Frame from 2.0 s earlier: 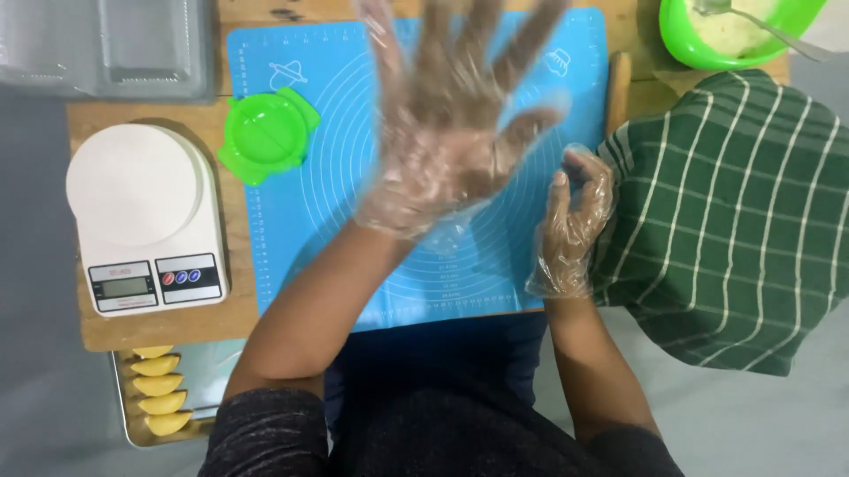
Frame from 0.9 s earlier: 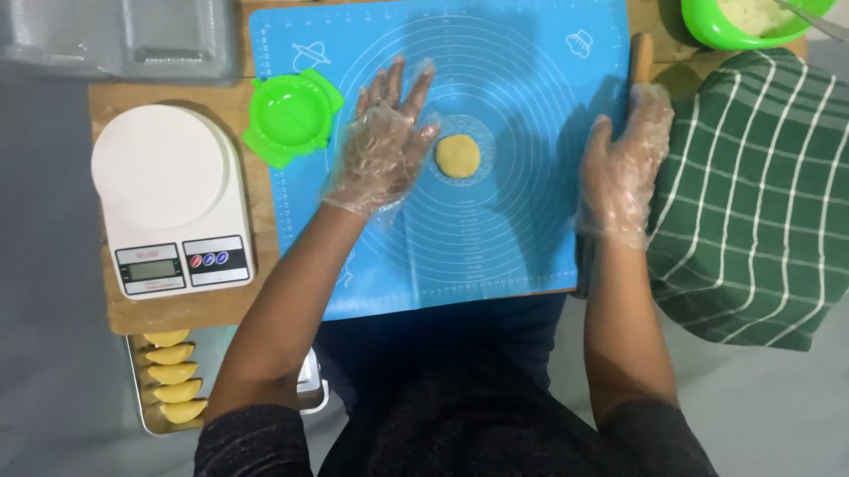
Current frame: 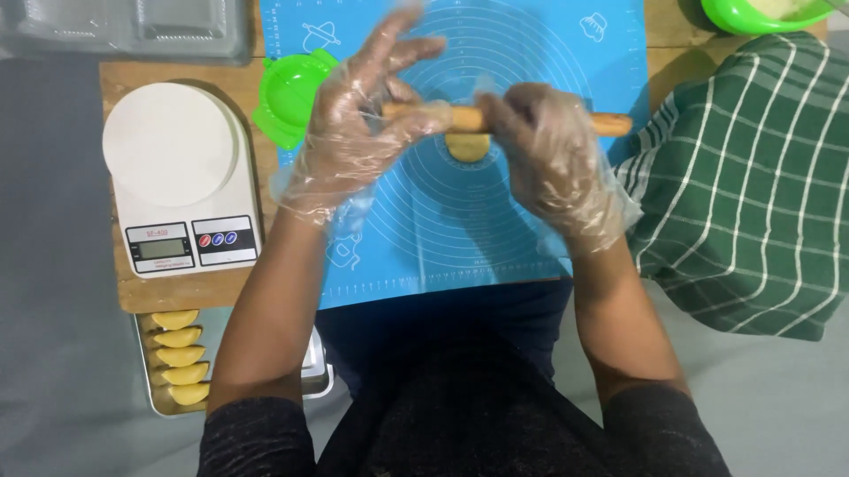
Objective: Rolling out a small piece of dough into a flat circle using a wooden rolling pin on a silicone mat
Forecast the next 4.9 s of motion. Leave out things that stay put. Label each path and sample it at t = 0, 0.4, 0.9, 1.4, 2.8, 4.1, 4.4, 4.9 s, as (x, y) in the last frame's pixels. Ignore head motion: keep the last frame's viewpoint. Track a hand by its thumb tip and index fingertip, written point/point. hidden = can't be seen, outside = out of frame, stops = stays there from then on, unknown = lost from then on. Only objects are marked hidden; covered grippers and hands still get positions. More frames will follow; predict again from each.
wooden rolling pin: (501, 121) (465, 137) (465, 133) (470, 155) (475, 163) (471, 125) (476, 145) (482, 163)
left hand: (449, 119)/(414, 12) (424, 133)/(425, 114) (433, 118)/(417, 84) (421, 166)/(438, 123) (431, 189)/(441, 140) (448, 96)/(427, 47) (448, 144)/(433, 89) (438, 176)/(442, 133)
right hand: (508, 99)/(481, 86) (511, 154)/(514, 115) (501, 111)/(515, 71) (496, 165)/(527, 105) (502, 183)/(526, 126) (499, 94)/(517, 37) (507, 140)/(522, 77) (513, 176)/(531, 122)

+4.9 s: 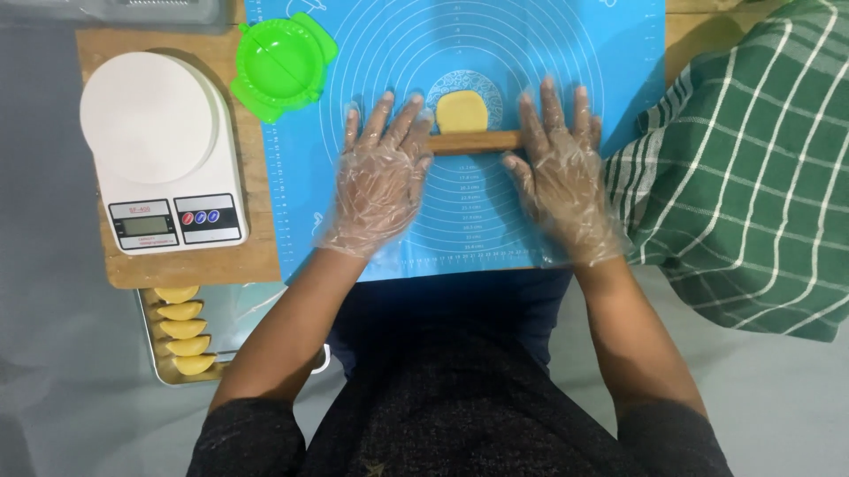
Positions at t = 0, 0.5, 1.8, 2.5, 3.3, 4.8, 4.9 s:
wooden rolling pin: (472, 142) (467, 121) (466, 99) (470, 119) (473, 128) stops
left hand: (426, 156)/(430, 108) (433, 90)/(412, 42) (439, 65)/(415, 7) (434, 120)/(428, 68) (435, 121)/(426, 77) (439, 119)/(430, 55) (436, 130)/(431, 71)
right hand: (507, 156)/(527, 97) (507, 104)/(518, 50) (493, 60)/outside (502, 124)/(523, 60) (506, 139)/(519, 84) (506, 121)/(521, 58) (501, 141)/(521, 76)

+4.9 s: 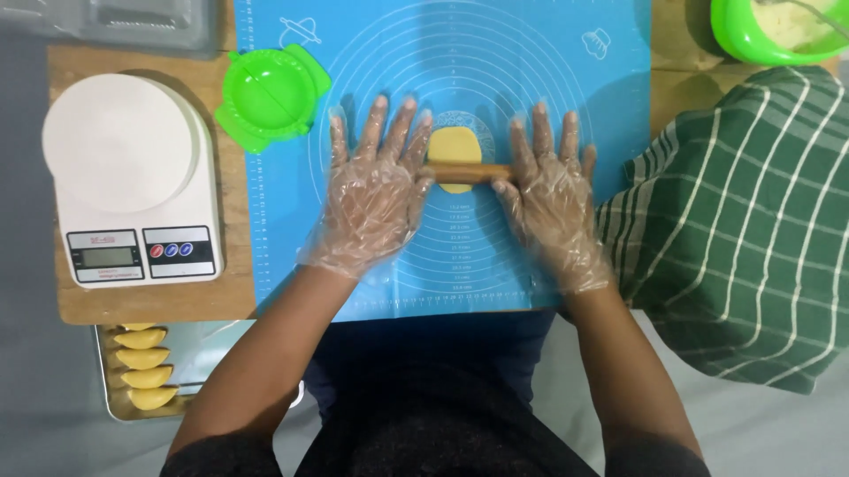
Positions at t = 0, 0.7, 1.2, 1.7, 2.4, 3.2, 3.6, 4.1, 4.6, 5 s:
wooden rolling pin: (464, 172) (463, 166) (461, 145) (460, 148) (461, 146) (461, 183) (460, 153) (458, 162) (461, 195) (461, 160)
left hand: (431, 174)/(428, 115) (428, 153)/(415, 106) (428, 110)/(411, 63) (425, 111)/(408, 67) (427, 109)/(415, 62) (425, 187)/(418, 135) (421, 118)/(409, 70) (424, 142)/(413, 80) (421, 216)/(419, 162) (424, 129)/(408, 78)
right hand: (494, 185)/(516, 123) (501, 158)/(513, 111) (493, 107)/(515, 65) (492, 116)/(516, 74) (493, 116)/(515, 67) (490, 203)/(510, 148) (494, 134)/(513, 86) (491, 147)/(523, 82) (490, 225)/(515, 165) (498, 145)/(518, 80)

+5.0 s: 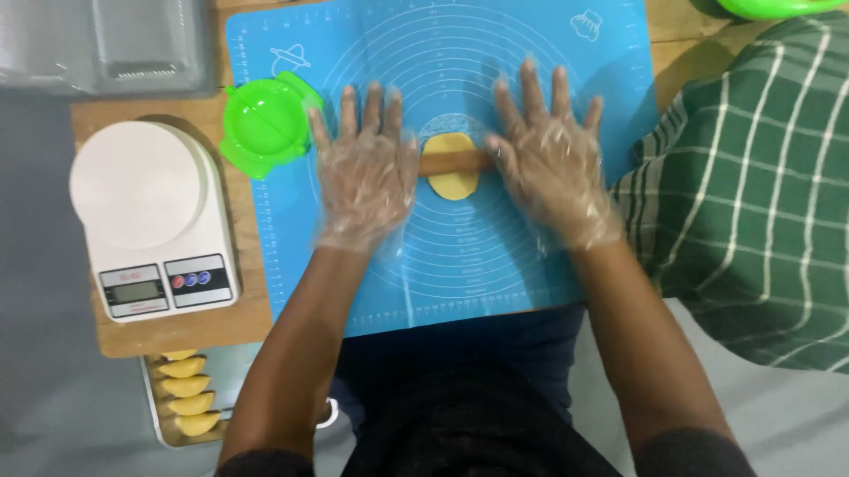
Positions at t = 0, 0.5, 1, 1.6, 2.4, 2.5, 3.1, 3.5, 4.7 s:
wooden rolling pin: (455, 162) (454, 141) (461, 189) (452, 141) (466, 182) (465, 190) (456, 168) (453, 139) (454, 177)
left hand: (414, 135)/(394, 89) (410, 102)/(385, 49) (423, 209)/(408, 150) (410, 102)/(383, 55) (429, 193)/(420, 138) (421, 204)/(420, 150) (419, 163)/(409, 117) (408, 101)/(391, 63) (421, 175)/(409, 131)
right hand: (488, 142)/(502, 73) (475, 92)/(494, 30) (490, 200)/(507, 139) (475, 98)/(489, 46) (496, 189)/(512, 128) (496, 204)/(511, 141) (492, 162)/(509, 108) (478, 89)/(502, 47) (486, 165)/(494, 120)

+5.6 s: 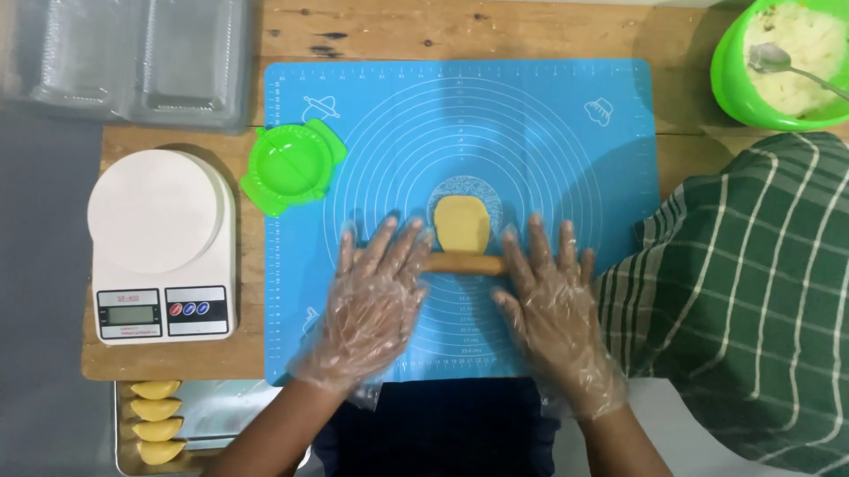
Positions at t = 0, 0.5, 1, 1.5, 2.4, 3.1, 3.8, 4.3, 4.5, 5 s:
wooden rolling pin: (458, 262) (465, 230) (467, 236) (465, 266) (620, 230) (508, 209) (461, 204) (467, 239) (468, 239) (453, 188)
piece of yellow dough: (462, 228) (463, 235) (459, 234) (458, 230) (504, 211) (458, 213) stops
left hand: (419, 285)/(426, 232) (439, 211)/(427, 168) (442, 232)/(431, 184) (421, 235)/(430, 203) (515, 200)/(519, 189) (375, 184)/(399, 164) (443, 169)/(427, 123) (437, 245)/(430, 193) (437, 241)/(428, 193) (416, 137)/(395, 100)
right hand: (493, 294)/(507, 235) (496, 209)/(509, 168) (496, 221)/(512, 174) (509, 275)/(524, 256) (600, 274)/(614, 257) (545, 261)/(560, 242) (485, 194)/(504, 153) (495, 254)/(509, 197) (497, 255)/(509, 201) (480, 142)/(498, 100)

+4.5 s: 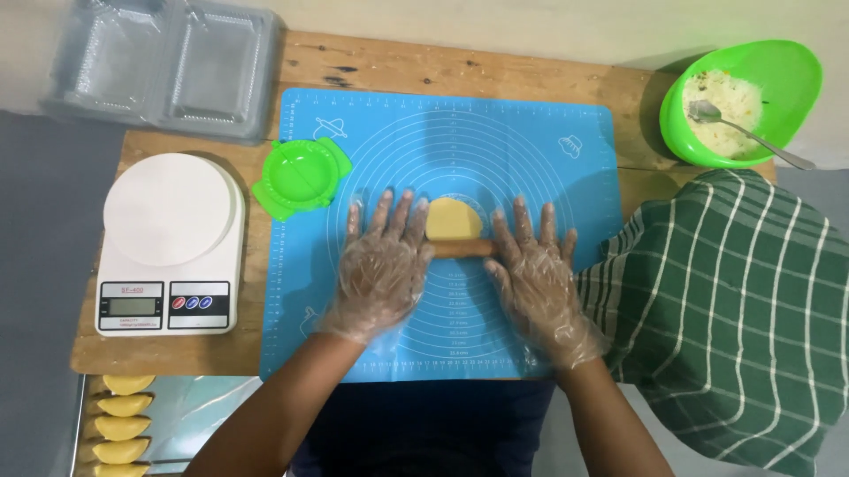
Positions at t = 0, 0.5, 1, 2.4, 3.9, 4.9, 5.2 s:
wooden rolling pin: (459, 248) (446, 204) (451, 224) (453, 220) (454, 217) (464, 248) (459, 213)
left hand: (433, 247)/(425, 205) (416, 157)/(399, 127) (430, 206)/(415, 168) (431, 169)/(439, 127) (427, 187)/(412, 151) (437, 234)/(432, 191) (438, 156)/(431, 122)
right hand: (484, 264)/(495, 218) (471, 164)/(487, 132) (478, 206)/(493, 169) (492, 216)/(513, 182) (478, 183)/(483, 152) (497, 255)/(510, 213) (499, 188)/(520, 160)

